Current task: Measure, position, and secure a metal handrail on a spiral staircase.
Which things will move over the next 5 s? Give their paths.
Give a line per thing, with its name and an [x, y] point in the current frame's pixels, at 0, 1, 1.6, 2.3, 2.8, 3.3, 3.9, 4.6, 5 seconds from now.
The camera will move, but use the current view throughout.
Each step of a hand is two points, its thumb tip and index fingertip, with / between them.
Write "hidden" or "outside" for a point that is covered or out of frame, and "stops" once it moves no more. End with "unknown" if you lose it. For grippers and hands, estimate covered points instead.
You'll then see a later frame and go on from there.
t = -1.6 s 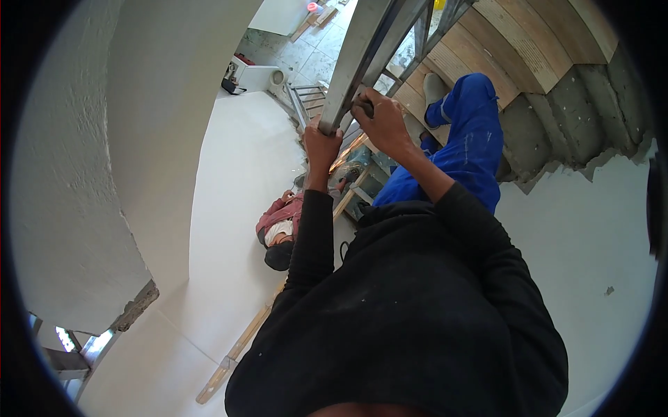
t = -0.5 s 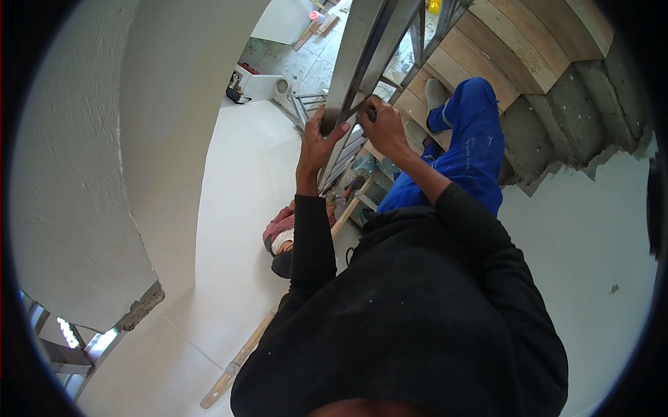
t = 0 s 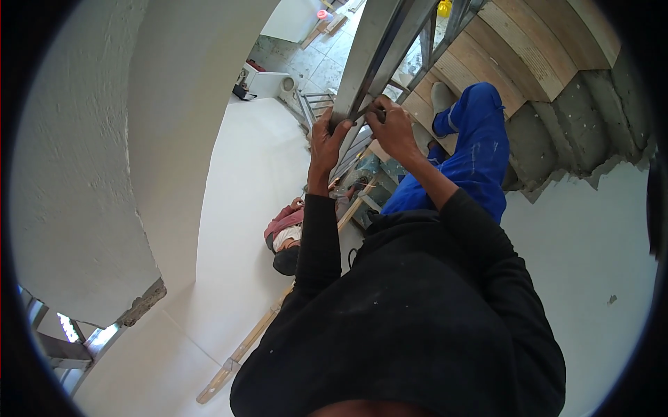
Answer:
brown folded sandpaper: [372, 112] [359, 112] [352, 118] [303, 130] [332, 117] [333, 110] [327, 99] [327, 113] [325, 114]
left hand: [351, 119]/[350, 110] [351, 122]/[348, 112] [354, 122]/[323, 102] [301, 123]/[300, 118] [325, 98]/[340, 103] [332, 95]/[346, 97] [339, 99]/[344, 94] [329, 96]/[344, 100] [329, 101]/[343, 102]
right hand: [370, 109]/[375, 110] [377, 113]/[378, 106] [389, 125]/[374, 103] [441, 26]/[451, 17] outside outside outside [412, 2]/outside outside

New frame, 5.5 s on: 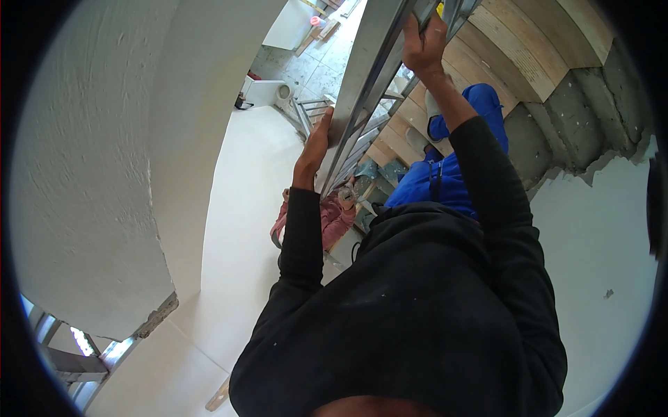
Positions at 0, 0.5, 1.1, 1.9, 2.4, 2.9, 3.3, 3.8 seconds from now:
brown folded sandpaper: [333, 131] [322, 131] [326, 126] [333, 130] [334, 130] [322, 134] [317, 143] [361, 160]
left hand: [325, 116]/[333, 117] [310, 121]/[330, 117] [319, 117]/[337, 129] [317, 113]/[333, 113] [319, 116]/[331, 113] [315, 126]/[331, 125] [308, 143]/[320, 142] [365, 168]/[362, 161]

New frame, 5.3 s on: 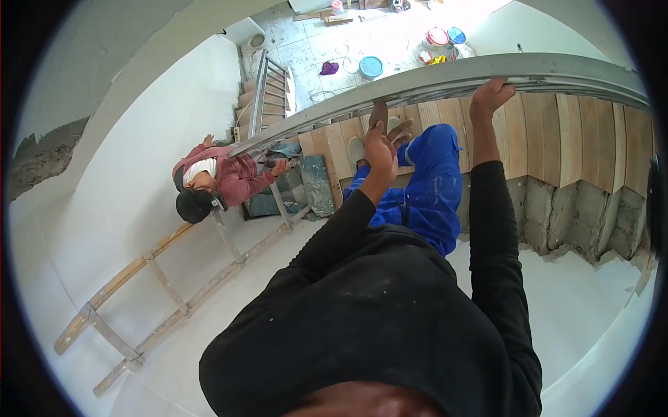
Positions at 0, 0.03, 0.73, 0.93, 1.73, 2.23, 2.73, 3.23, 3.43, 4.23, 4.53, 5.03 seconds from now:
brown folded sandpaper: [379, 115] [377, 115] [382, 136] [385, 139] [607, 142] hidden hidden hidden hidden hidden hidden hidden
left hand: [379, 120]/[385, 111] [377, 119]/[382, 109] [370, 142]/[381, 132] [385, 144]/[389, 134] [572, 86]/[560, 55] [568, 71]/[553, 60] [561, 72]/[548, 58] [557, 71]/[543, 56] [556, 72]/[542, 57] [557, 75]/[545, 60] stops
right hand: [506, 70]/[495, 77] [505, 69]/[493, 76] [503, 70]/[493, 79] [482, 100]/[486, 93] [607, 144]/[607, 144] unknown

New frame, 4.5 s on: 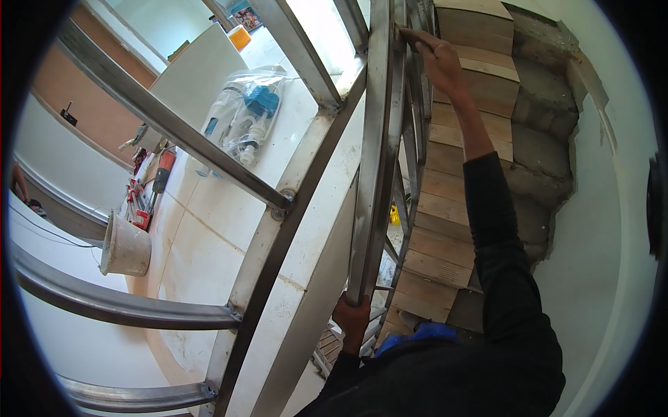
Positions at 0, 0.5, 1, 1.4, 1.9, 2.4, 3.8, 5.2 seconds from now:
brown folded sandpaper: [411, 39] [411, 30] [408, 17] [408, 24] [417, 27] [413, 31] [409, 50] [439, 56]
right hand: [420, 39]/[407, 28] [437, 40]/[407, 24] [431, 19]/[400, 15] [425, 29]/[397, 21] [418, 35]/[404, 24] [411, 39]/[400, 28] [392, 48]/[417, 43] [415, 51]/[425, 47]

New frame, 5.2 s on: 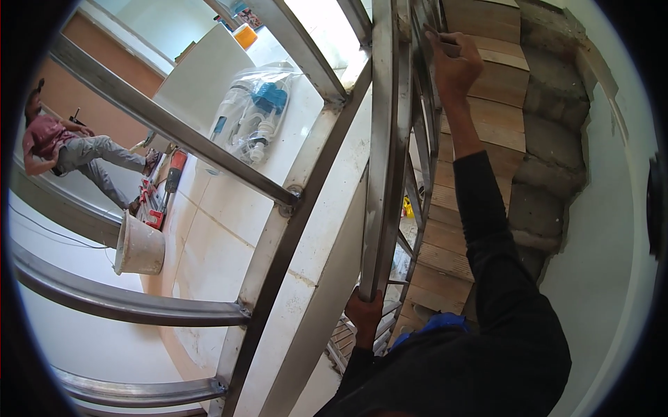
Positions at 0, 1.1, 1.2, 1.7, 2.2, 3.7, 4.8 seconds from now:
brown folded sandpaper: [445, 45] [409, 50] [410, 42] [413, 48] [407, 44] [409, 10] [404, 1]
right hand: [420, 41]/[429, 37] [409, 55]/[410, 34] [408, 53]/[409, 32] [411, 56]/[414, 36] [406, 44]/[407, 23] [415, 18]/[394, 9] [406, 11]/outside

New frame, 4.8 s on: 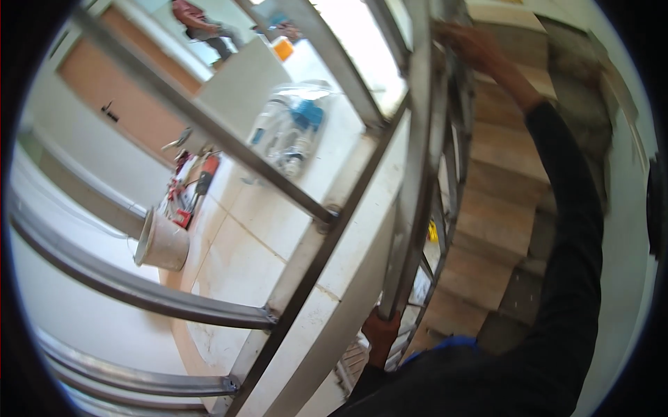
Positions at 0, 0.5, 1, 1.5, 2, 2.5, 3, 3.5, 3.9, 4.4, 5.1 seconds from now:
brown folded sandpaper: [444, 31] [451, 32] hidden hidden hidden hidden [445, 155] [445, 163] [441, 169] [453, 179] [444, 148]
left hand: [394, 310]/[383, 312] [404, 308]/[389, 309] [409, 303]/[391, 303] [409, 303]/[393, 302] [409, 302]/[393, 301] [411, 302]/[394, 297] [402, 305]/[389, 305] [401, 308]/[389, 309] stops
right hand: [446, 41]/[433, 29] [451, 43]/[444, 35] [452, 48]/[448, 42] [461, 45]/[453, 39] [460, 46]/[452, 37] [479, 74]/[465, 62] [456, 171]/[445, 157] [460, 170]/[440, 160] [455, 177]/[433, 170] [459, 191]/[449, 173] [445, 178]/[439, 153]

